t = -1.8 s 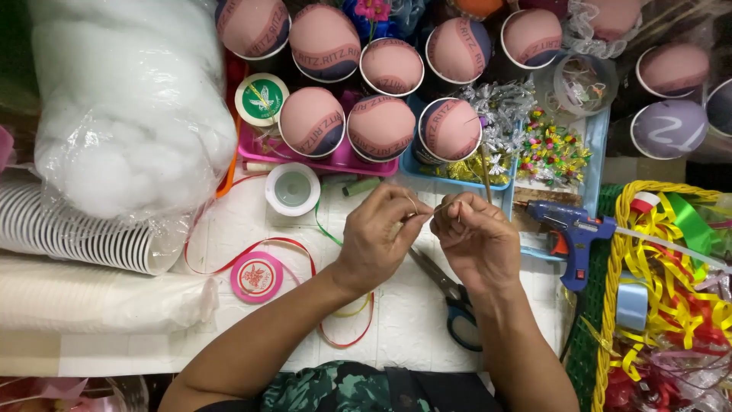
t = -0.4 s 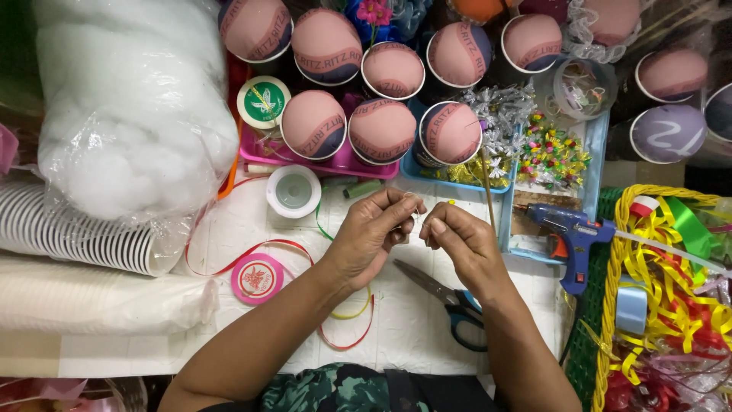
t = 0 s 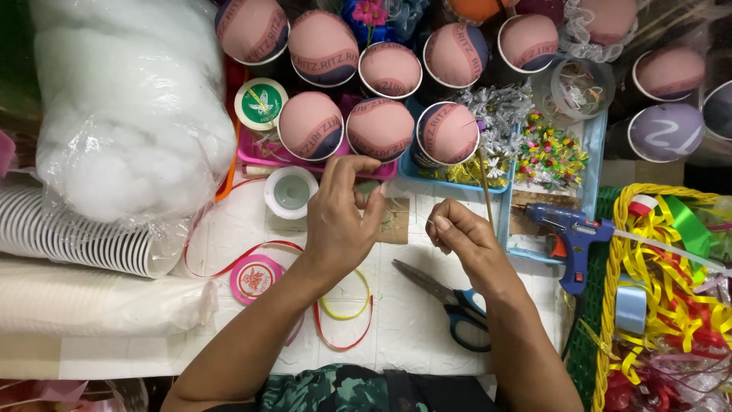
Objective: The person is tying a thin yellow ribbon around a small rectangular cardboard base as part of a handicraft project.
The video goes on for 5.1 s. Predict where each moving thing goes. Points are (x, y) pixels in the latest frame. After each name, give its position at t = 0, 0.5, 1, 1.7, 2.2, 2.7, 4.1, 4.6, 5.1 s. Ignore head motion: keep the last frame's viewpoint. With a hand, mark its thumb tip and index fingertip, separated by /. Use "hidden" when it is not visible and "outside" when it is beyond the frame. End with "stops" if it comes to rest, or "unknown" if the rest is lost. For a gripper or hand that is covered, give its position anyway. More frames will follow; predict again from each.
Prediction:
sewing needle with white thread: (429, 221) (430, 231) (426, 232) (428, 228) (429, 226) (429, 228) (425, 223) (426, 223) (404, 206)
left hand: (375, 186)/(376, 166) (423, 236)/(424, 220) (423, 226)/(421, 228) (424, 227)/(422, 231) (422, 223)/(426, 221) (422, 225)/(425, 225) (420, 223)/(423, 224) (420, 215)/(419, 225) (394, 190)/(397, 201)
right hand: (442, 218)/(433, 235) (438, 225)/(431, 241) (431, 235)/(432, 240) (437, 225)/(435, 240) (434, 230)/(435, 232) (434, 232)/(437, 229) (432, 226)/(426, 228) (443, 231)/(435, 243) (467, 242)/(459, 250)

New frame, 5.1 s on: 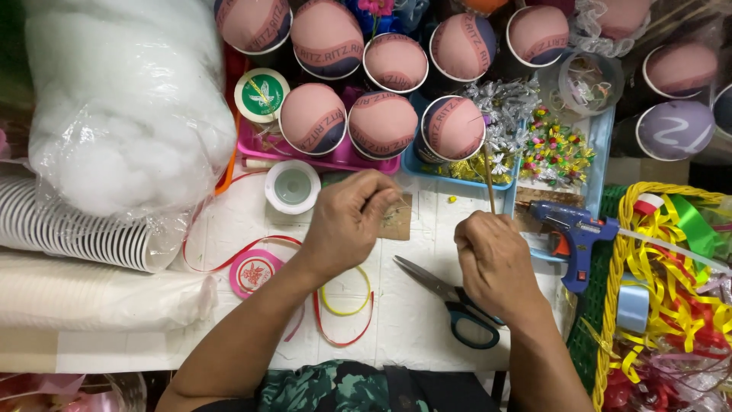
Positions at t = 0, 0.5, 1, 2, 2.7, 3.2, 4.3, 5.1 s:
blue-handled scissors: (451, 294) (451, 294) (451, 294) (451, 294) (451, 294) (451, 294) (453, 298) (478, 278)
sewing needle with white thread: (407, 201) (418, 209) (416, 211) (405, 222) (507, 208) (468, 227) (475, 252) (524, 250)
left hand: (399, 186)/(401, 197) (412, 198)/(416, 212) (406, 190)/(407, 206) (330, 186)/(347, 193) (402, 303)/(403, 264) (472, 232)/(470, 231) (425, 277)/(418, 269) (459, 255)/(458, 252)
right hand: (470, 239)/(462, 247) (440, 222)/(423, 202) (432, 233)/(429, 246) (472, 233)/(459, 234) (610, 264)/(561, 187) (573, 316)/(518, 197) (521, 226)/(504, 230) (589, 227)/(573, 232)

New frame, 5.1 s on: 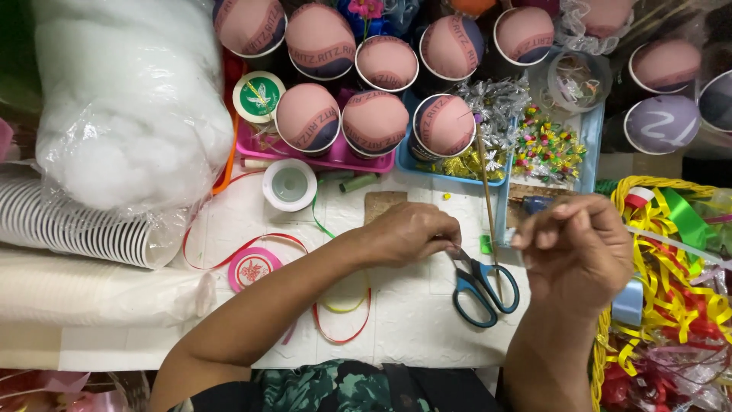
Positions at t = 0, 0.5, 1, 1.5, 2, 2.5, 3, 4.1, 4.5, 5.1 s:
thin yellow ribbon strip: (353, 308) (353, 308) (352, 307) (393, 234) (396, 214) (437, 233) (438, 224) (420, 226) (416, 231) (416, 214)
blue-handled scissors: (471, 271) (458, 257) stops
sewing needle with white thread: (512, 239) (635, 222) (467, 204) (454, 196) (436, 197) (441, 197) (450, 201) (425, 223) (424, 221) (423, 211)
left hand: (453, 250)/(452, 246) (334, 221)/(350, 203) (343, 265)/(352, 259) (374, 223)/(375, 219) (392, 193)/(402, 188) (433, 226)/(422, 209) (439, 227)/(439, 225) (413, 235)/(418, 231) (412, 230)/(418, 228) (412, 220)/(417, 210)
right hand: (574, 214)/(558, 219) (731, 244)/(706, 262) (485, 193)/(471, 190) (471, 190)/(455, 192) (446, 198)/(433, 189) (448, 199)/(445, 202) (459, 204)/(456, 208) (429, 221)/(422, 221) (430, 221)/(419, 225) (434, 211)/(421, 202)

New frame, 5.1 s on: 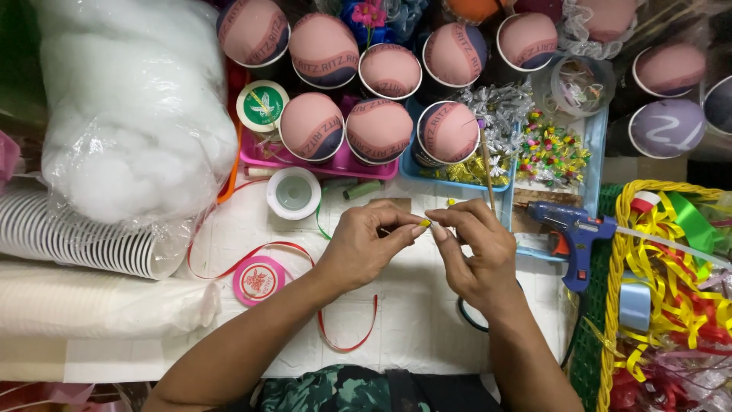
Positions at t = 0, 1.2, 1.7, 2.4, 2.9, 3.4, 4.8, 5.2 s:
thin yellow ribbon strip: (423, 224) (446, 179) (440, 197) (437, 197) (442, 201) (438, 202) (452, 190) (451, 191)
sewing needle with white thread: (430, 221) (466, 182) (461, 184) (475, 180) (465, 184) (463, 185) (462, 189) (459, 191)
left hand: (418, 229)/(423, 219) (438, 181)/(448, 180) (445, 172)/(456, 169) (443, 178)/(452, 174) (445, 185)/(456, 185) (451, 187)/(460, 184) (447, 196)/(453, 194) (446, 198)/(451, 196)
right hand: (441, 221)/(427, 212) (489, 174)/(468, 160) (477, 186)/(479, 120) (494, 173)/(483, 179) (481, 180)/(466, 183) (477, 181)/(464, 187) (475, 184)/(463, 191) (473, 186)/(460, 193)

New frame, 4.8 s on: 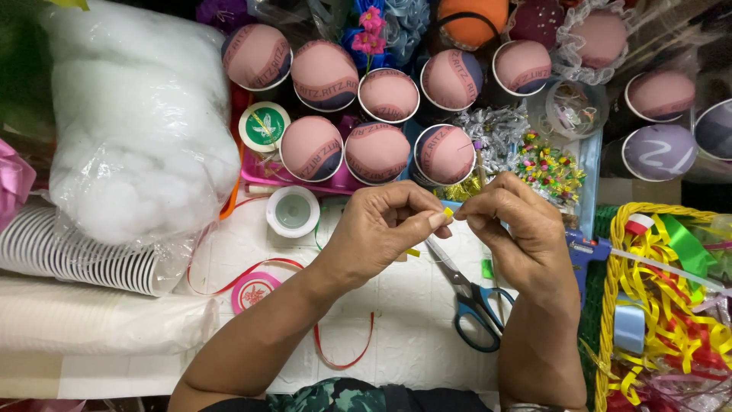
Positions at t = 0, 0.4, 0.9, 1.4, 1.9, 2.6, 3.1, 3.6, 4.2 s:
left hand: (441, 221)/(447, 219) (440, 222)/(445, 220) (441, 225)/(445, 227) (445, 227)/(447, 231) (441, 233)/(441, 236) (439, 234)/(442, 237) (443, 234)/(443, 237) (434, 221)/(439, 223) (435, 212)/(438, 210)
right hand: (468, 209)/(456, 216) (467, 211)/(454, 218) (463, 216)/(454, 221) (459, 219)/(454, 227) (460, 222)/(451, 228) (454, 224)/(448, 230) (453, 226)/(449, 234) (452, 211)/(446, 200) (459, 205)/(459, 208)

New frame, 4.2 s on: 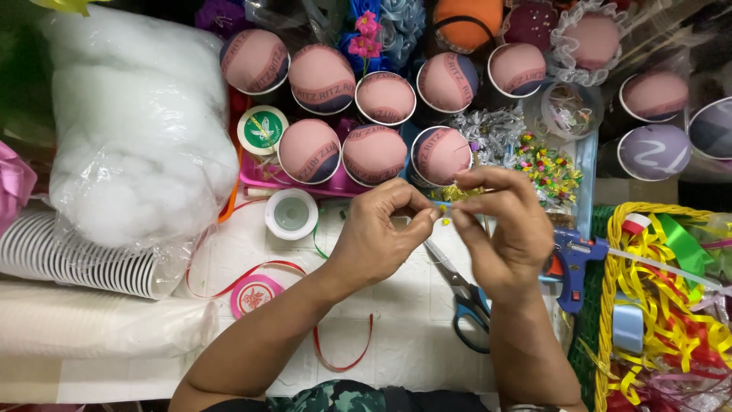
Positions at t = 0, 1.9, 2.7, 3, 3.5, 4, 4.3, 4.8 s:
thin yellow ribbon strip: (440, 209) (437, 200) (432, 225) (439, 226) (439, 211) (426, 235) (419, 243) (434, 227)
sewing needle with white thread: (447, 207) hidden (459, 218) (454, 222) hidden hidden hidden hidden
left hand: (433, 212)/(436, 210) (430, 204)/(433, 204) (450, 222)/(453, 211) (443, 223)/(446, 220) (431, 212)/(438, 210) (428, 208)/(437, 200) (427, 217)/(437, 209) (425, 228)/(433, 225)

